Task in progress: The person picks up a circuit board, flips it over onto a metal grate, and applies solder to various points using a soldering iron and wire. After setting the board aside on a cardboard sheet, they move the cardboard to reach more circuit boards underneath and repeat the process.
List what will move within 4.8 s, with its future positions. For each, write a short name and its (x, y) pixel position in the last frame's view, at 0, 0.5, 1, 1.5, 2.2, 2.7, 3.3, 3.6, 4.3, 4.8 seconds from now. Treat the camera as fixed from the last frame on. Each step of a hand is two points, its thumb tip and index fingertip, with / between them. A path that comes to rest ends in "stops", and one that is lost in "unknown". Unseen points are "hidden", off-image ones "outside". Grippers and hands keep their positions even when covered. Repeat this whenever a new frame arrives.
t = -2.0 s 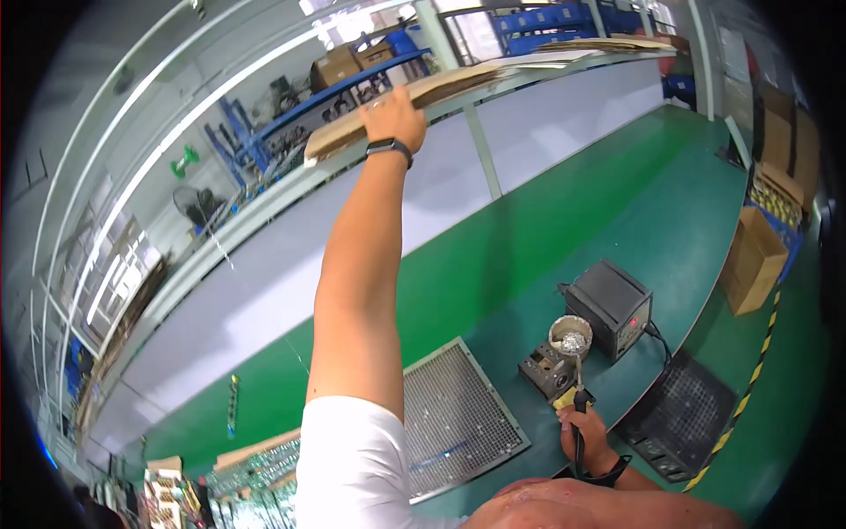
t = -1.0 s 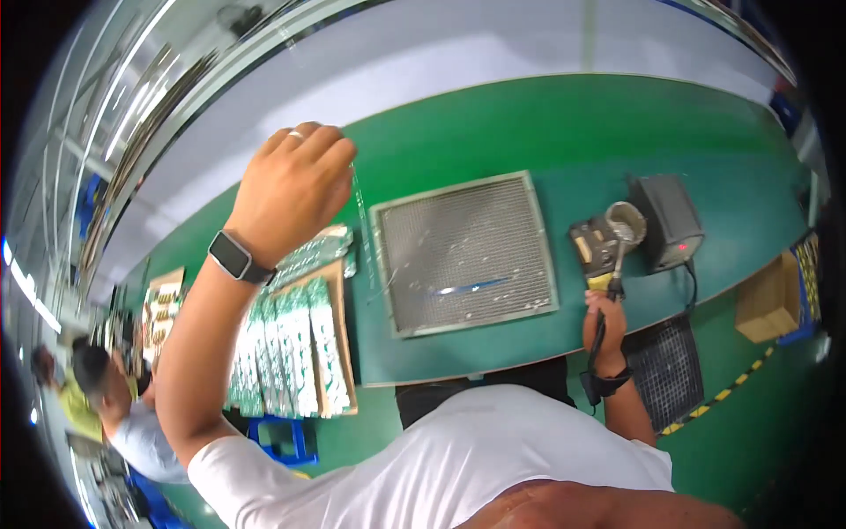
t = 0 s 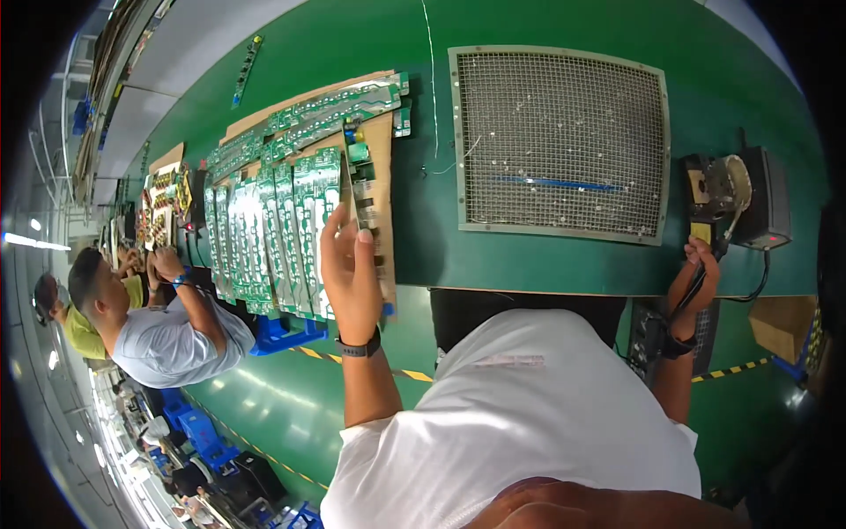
black-handled soldering iron: (711, 259) (715, 256) (713, 252) (713, 254) (711, 253) (709, 258) (625, 234) (620, 229) (662, 263) (659, 265)
thin silver solder wire: (435, 119) (435, 119) (435, 119) (435, 119) (435, 119) (430, 138) (509, 194) (480, 192) (589, 217) (598, 205)
long green circuit board: (362, 214) (490, 207) (538, 219) (585, 155) (564, 175) stops
left hand: (369, 235)/(347, 209) (449, 194)/(504, 171) (521, 189)/(551, 162) (566, 183)/(577, 119) (547, 195)/(576, 157) (438, 178)/(438, 167) (555, 262)/(577, 240) (544, 268)/(571, 252) (561, 227)/(564, 221) (572, 216)/(574, 207)
right hand: (695, 253)/(699, 246) (695, 252)/(698, 245) (693, 249)/(697, 245) (693, 252)/(696, 246) (692, 253)/(693, 246) (700, 246)/(699, 235) (606, 242)/(608, 217) (589, 252)/(601, 238) (650, 284)/(668, 262) (663, 282)/(667, 268)

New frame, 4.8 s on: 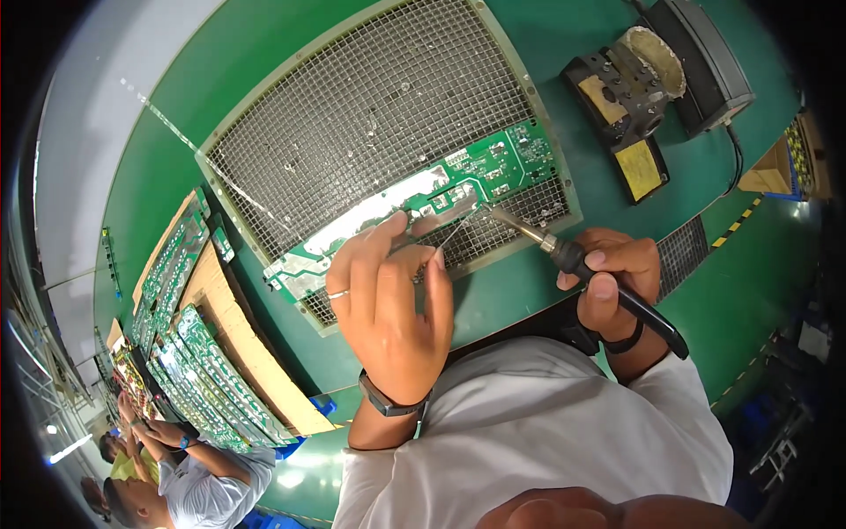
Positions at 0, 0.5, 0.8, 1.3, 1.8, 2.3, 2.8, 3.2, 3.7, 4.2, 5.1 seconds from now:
black-handled soldering iron: (582, 264) (581, 262) (645, 242) (703, 156) (640, 246) (620, 248) (626, 235) (625, 221) (623, 203) (621, 198) (616, 203)
thin silver solder wire: (446, 239) (442, 241) (447, 240) (444, 248) (456, 243) (430, 249) (432, 230) (458, 234) (489, 225) (486, 209) (459, 200)
left hand: (430, 259)/(420, 253) (428, 259)/(421, 252) (424, 261)/(420, 254) (416, 264)/(418, 258) (433, 256)/(437, 253) (421, 256)/(415, 254) (423, 249)/(421, 241) (436, 252)/(437, 248) (460, 245)/(467, 235) (460, 227)/(462, 219) (437, 217)/(437, 217)
right hand: (594, 294)/(598, 258) (595, 287)/(599, 251) (650, 270)/(665, 230) (672, 143)/(688, 130) (667, 277)/(662, 236) (649, 290)/(641, 241) (638, 267)/(647, 230) (634, 260)/(647, 226) (614, 244)/(643, 213) (602, 233)/(635, 214) (599, 235)/(633, 210)

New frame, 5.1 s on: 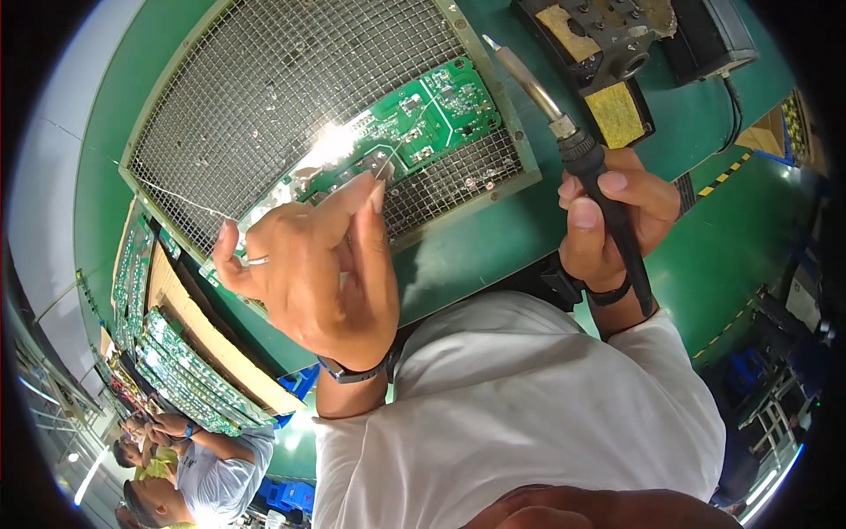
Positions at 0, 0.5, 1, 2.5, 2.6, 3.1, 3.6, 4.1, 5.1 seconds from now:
black-handled soldering iron: (586, 163) (586, 185) (582, 179) (557, 193) (558, 191) (609, 169) (591, 150) (571, 160) (473, 235)
thin silver solder wire: (382, 168) (352, 203) (382, 190) (331, 213) (331, 211) (324, 222) (353, 221) (324, 233) (295, 271)
left hand: (354, 193)/(353, 194) (343, 226)/(335, 213) (361, 217)/(356, 205) (328, 240)/(312, 233) (328, 238)/(312, 231) (320, 247)/(306, 232) (338, 243)/(327, 231) (324, 251)/(306, 241) (296, 288)/(285, 283)
right hand: (563, 201)/(608, 174) (600, 241)/(610, 172) (594, 255)/(611, 177) (576, 273)/(588, 184) (573, 269)/(588, 186) (620, 208)/(636, 161) (638, 201)/(627, 132) (594, 239)/(614, 156) (506, 315)/(522, 214)

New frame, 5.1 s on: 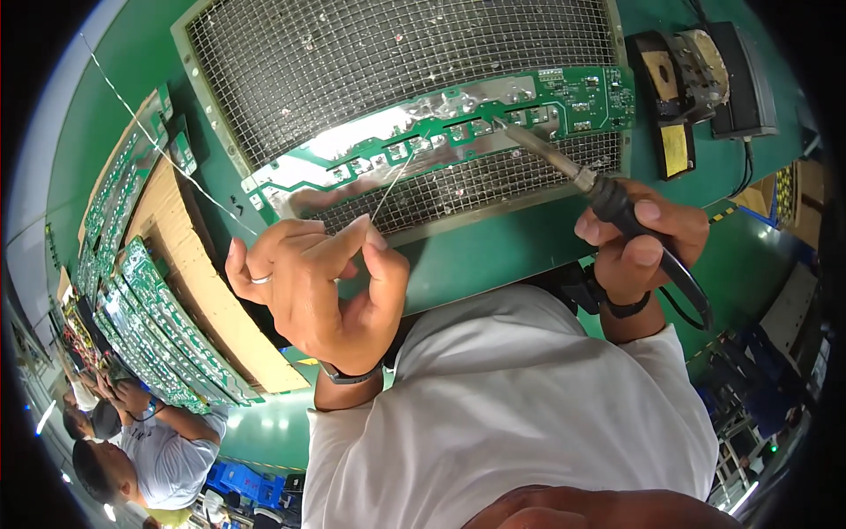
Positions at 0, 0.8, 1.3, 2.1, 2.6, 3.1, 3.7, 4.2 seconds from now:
black-handled soldering iron: (613, 206) (605, 196) (637, 186) (633, 161) (649, 188) (657, 188) (653, 181) (653, 198)
thin silver solder wire: (378, 210) (214, 265) (230, 163) (235, 126) (390, 213) (474, 441) (480, 459) hidden
long green circuit board: (443, 134) (443, 134) (446, 103) (465, 113) (546, 277) (590, 346) (592, 438) hidden
left hand: (366, 233)/(367, 221) (275, 263)/(257, 246) (334, 195)/(252, 166) (349, 171)/(296, 168) (451, 370)/(447, 401) (506, 436)/(529, 466) (465, 501)/(496, 510) (89, 47)/(79, 62)
right hand: (643, 275)/(648, 200) (600, 263)/(619, 199) (629, 181)/(636, 163) (626, 157)/(630, 134) (638, 173)/(655, 152) (609, 185)/(654, 181) (608, 178)/(645, 171) (629, 184)/(650, 171)

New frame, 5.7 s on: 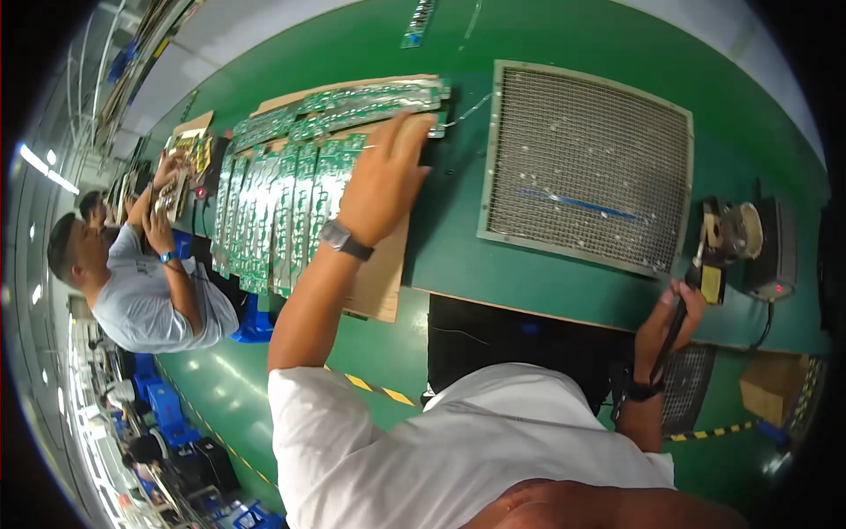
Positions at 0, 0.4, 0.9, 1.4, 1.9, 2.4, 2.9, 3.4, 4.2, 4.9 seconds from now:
black-handled soldering iron: (689, 291) (689, 294) (688, 294) (686, 293) (691, 299) (687, 292) (682, 293) (684, 310) (666, 302) (666, 302)
thin silver solder wire: (465, 115) (465, 115) (465, 115) (465, 115) (465, 115) (465, 115) (456, 110) (573, 238) (600, 242) (601, 240)
long green circuit board: (346, 198) (343, 214) (348, 214) (595, 205) (610, 207) (599, 206) (616, 210) stops
left hand: (412, 162)/(424, 121) (354, 220)/(333, 188) (353, 239)/(330, 197) (550, 217)/(608, 197) (585, 226)/(637, 209) (564, 220)/(611, 200) (439, 126)/(452, 103) (557, 229)/(571, 219) (583, 245)/(600, 236) (585, 237)/(599, 230)
right hand: (670, 295)/(682, 286) (671, 299)/(683, 289) (670, 300)/(680, 291) (662, 301)/(679, 293) (664, 308)/(681, 300) (660, 305)/(679, 293) (660, 302)/(679, 293) (670, 335)/(683, 317) (663, 341)/(673, 304) (666, 338)/(672, 308)

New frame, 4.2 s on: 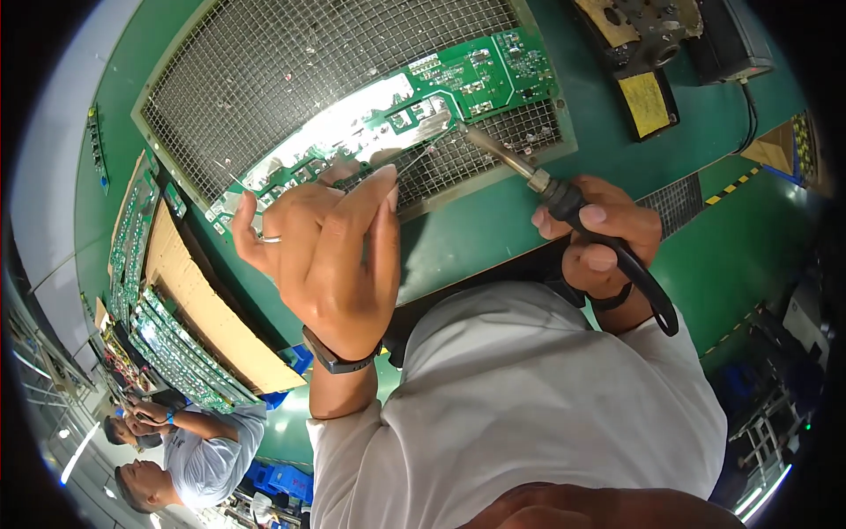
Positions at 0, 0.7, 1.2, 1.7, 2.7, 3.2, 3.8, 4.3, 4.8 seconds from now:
black-handled soldering iron: (568, 205) (569, 202) (569, 207) (680, 180) (597, 123) (638, 166) (606, 165) (643, 183) (653, 153)
thin silver solder wire: (407, 167) (403, 166) (402, 171) (380, 186) (509, 170) (501, 156) (403, 179) (425, 200) (435, 177)
left hand: (379, 199)/(384, 179) (369, 193)/(376, 175) (368, 197)/(376, 177) (364, 199)/(361, 187) (480, 185)/(472, 169) (485, 167)/(464, 145) (378, 184)/(366, 204) (406, 208)/(384, 227) (418, 197)/(408, 201)
right hand: (587, 280)/(583, 203) (591, 272)/(586, 206) (589, 282)/(582, 211) (679, 231)/(694, 178) (582, 180)/(585, 158) (609, 214)/(624, 218) (578, 208)/(592, 190) (648, 245)/(668, 186) (674, 225)/(673, 153)

